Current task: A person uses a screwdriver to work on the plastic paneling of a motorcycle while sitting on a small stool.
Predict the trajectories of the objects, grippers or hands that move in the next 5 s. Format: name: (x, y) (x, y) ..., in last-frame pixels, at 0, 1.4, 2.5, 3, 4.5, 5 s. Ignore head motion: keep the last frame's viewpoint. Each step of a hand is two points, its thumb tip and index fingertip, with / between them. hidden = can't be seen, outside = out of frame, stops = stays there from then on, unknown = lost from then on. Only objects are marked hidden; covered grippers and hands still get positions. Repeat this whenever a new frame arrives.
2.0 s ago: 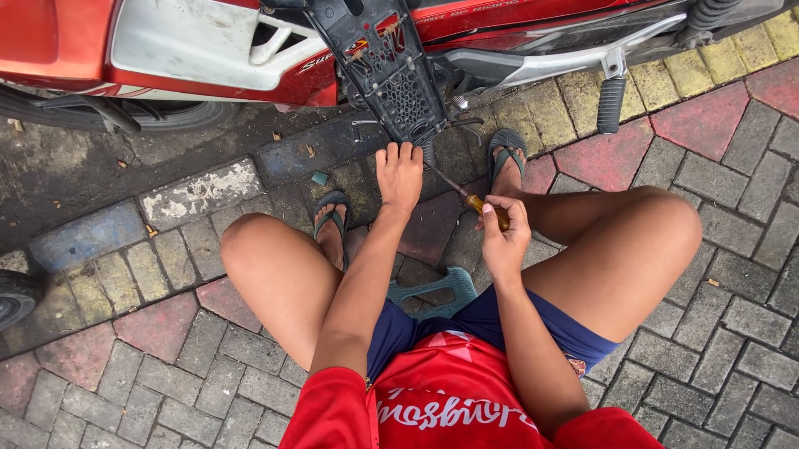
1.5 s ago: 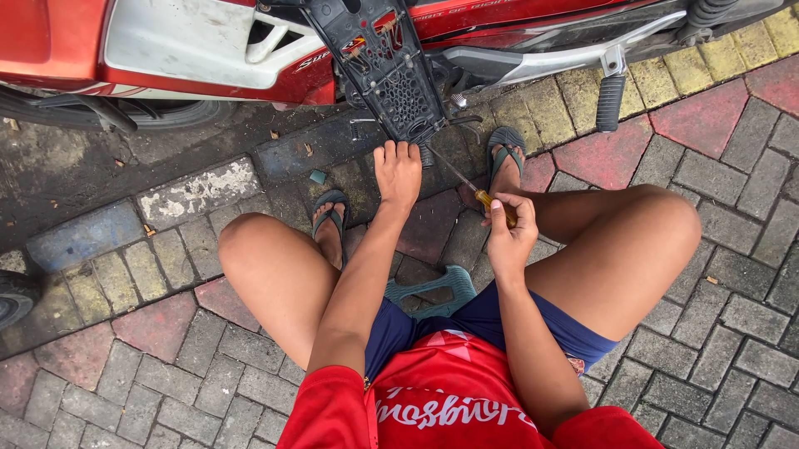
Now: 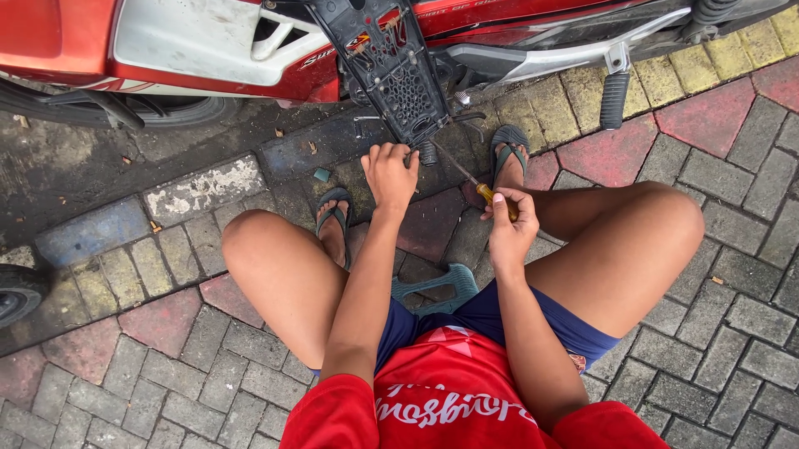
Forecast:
yellow-handled screwdriver: (478, 186) (515, 202) (481, 204) (483, 204) (465, 211) (410, 228)
small metal screw: hidden (431, 202) (445, 209) (453, 208) hidden hidden
left hand: (414, 155)/(407, 154) (432, 200)/(434, 196) (440, 208)/(443, 204) (435, 216)/(437, 212) (416, 229)/(414, 229) (414, 219)/(407, 228)
right hand: (500, 196)/(499, 191) (501, 195)/(490, 216) (448, 211)/(457, 204) (453, 211)/(461, 203) (454, 218)/(459, 218) (408, 232)/(405, 234)

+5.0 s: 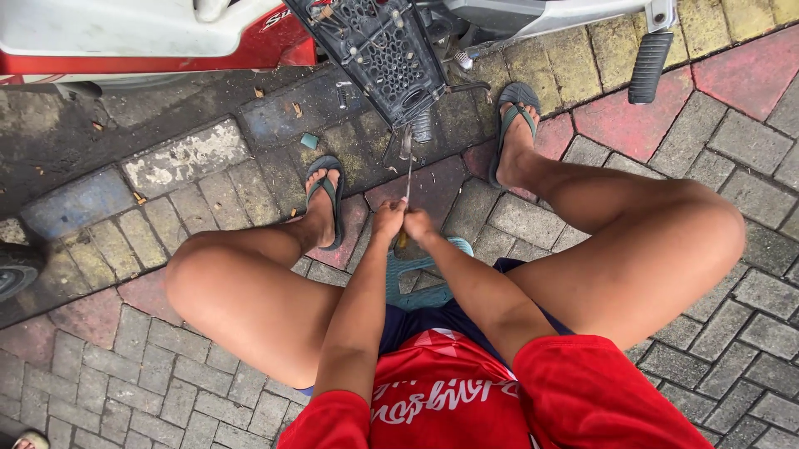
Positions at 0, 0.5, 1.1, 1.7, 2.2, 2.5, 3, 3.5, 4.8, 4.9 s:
yellow-handled screwdriver: (407, 210) (385, 215) (391, 207) (395, 211) stops
left hand: (411, 202)/(404, 209) (383, 206)/(384, 209) (387, 198)/(391, 200) (391, 200)/(396, 201) (398, 196)/(405, 201) (400, 194)/(406, 199) (409, 193)/(408, 189) (413, 193)/(413, 189) (406, 187)/(404, 189) (408, 188)/(405, 190)
right hand: (405, 214)/(401, 214) (391, 225)/(391, 218) (420, 170)/(434, 168) (418, 174)/(425, 167) (452, 169)/(453, 163) (453, 179)/(454, 173) (421, 197)/(420, 188) (421, 198)/(418, 184) (457, 175)/(455, 174) (460, 173)/(458, 172)

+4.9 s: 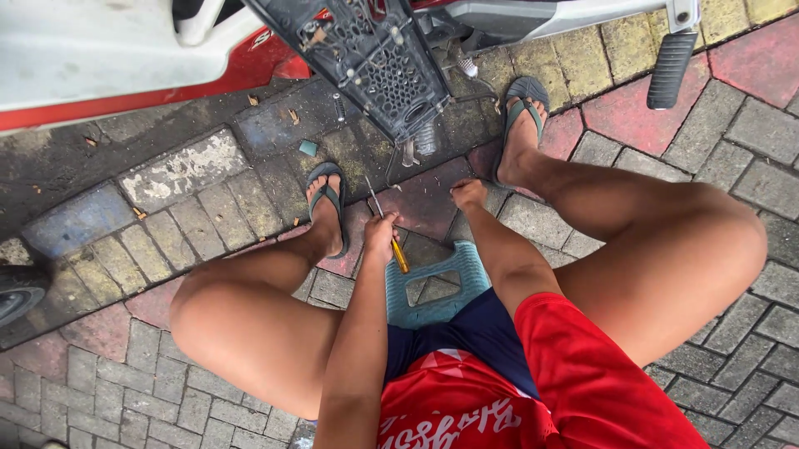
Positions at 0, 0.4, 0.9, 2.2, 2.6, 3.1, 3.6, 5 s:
yellow-handled screwdriver: (388, 232) (386, 236) (384, 236) (482, 218) (494, 198) (478, 202) stops
left hand: (397, 213)/(394, 214) (395, 216)/(394, 218) (385, 217)/(391, 217) (379, 240)/(377, 215) (417, 173)/(420, 155) (412, 148)/(409, 120) stops
right hand: (454, 189)/(451, 189) (453, 192)/(449, 190) (439, 206)/(440, 204) (495, 238)/(500, 215) (508, 229)/(514, 201) (489, 226)/(497, 206) stops

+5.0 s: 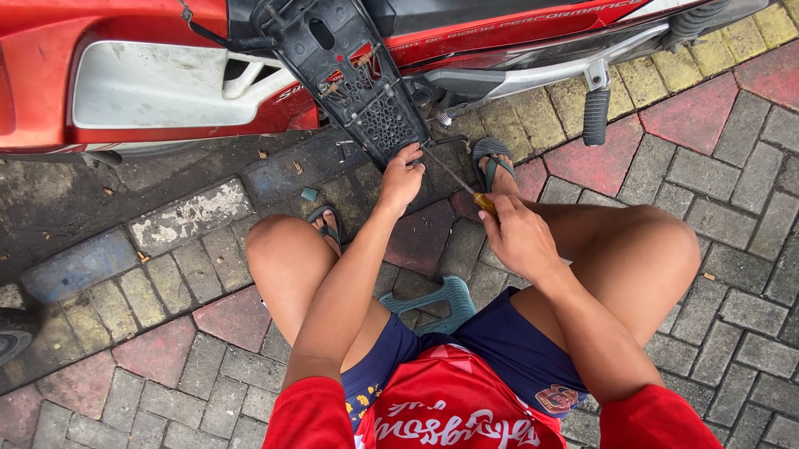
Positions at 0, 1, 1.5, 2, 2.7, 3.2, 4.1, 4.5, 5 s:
left hand: (421, 166)/(417, 145) (421, 165)/(418, 144) (420, 166)/(419, 144) (418, 165)/(419, 142) (380, 131)/(359, 128) (376, 146)/(377, 137) stops
right hand: (484, 214)/(488, 202) (488, 202)/(485, 193) (483, 202)/(472, 198) (480, 203)/(472, 199) (478, 204)/(468, 201) (481, 209)/(476, 202) (491, 191)/(479, 181) (483, 197)/(476, 185) (478, 201)/(471, 182)

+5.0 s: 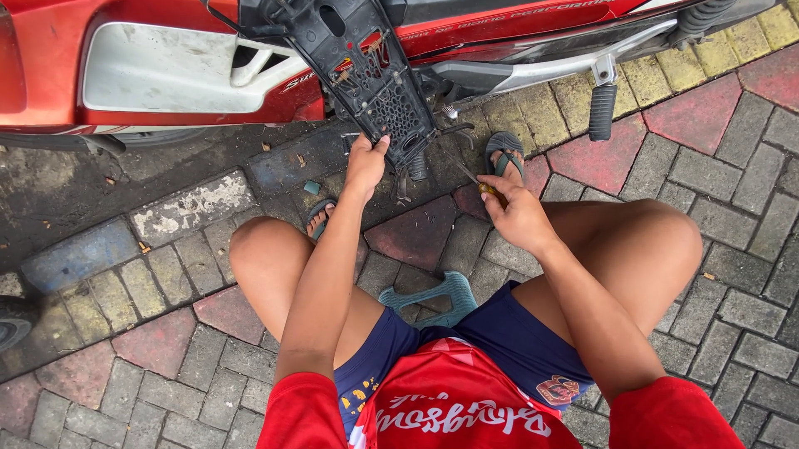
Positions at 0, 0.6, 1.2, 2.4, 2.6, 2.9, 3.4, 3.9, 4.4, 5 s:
yellow-handled screwdriver: (479, 185) (477, 179) (489, 176) (493, 167) (491, 170) (489, 172) (489, 176) (487, 175) (484, 178) (490, 173)
right hand: (485, 192)/(478, 173) (489, 202)/(478, 184) (514, 181)/(498, 172) (517, 174)/(512, 168) (517, 168)/(509, 174) (509, 180)/(504, 198) (504, 201)/(516, 188) (503, 184)/(505, 170) (496, 195)/(495, 180) (500, 191)/(503, 173)

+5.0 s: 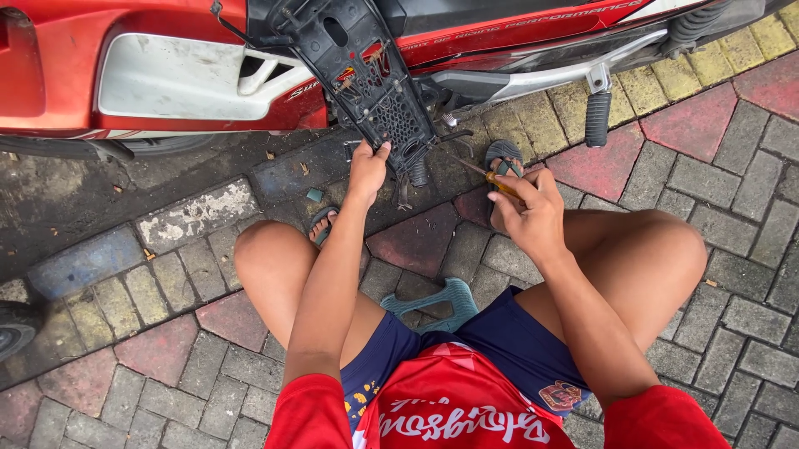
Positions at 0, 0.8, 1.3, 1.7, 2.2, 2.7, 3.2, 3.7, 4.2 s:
right hand: (497, 192)/(500, 175) (502, 187)/(501, 177) (504, 189)/(507, 175) (517, 176)/(512, 171) (503, 185)/(508, 168) (500, 190)/(486, 188) (512, 177)/(514, 166) (503, 187)/(505, 172) (525, 173)/(520, 164)

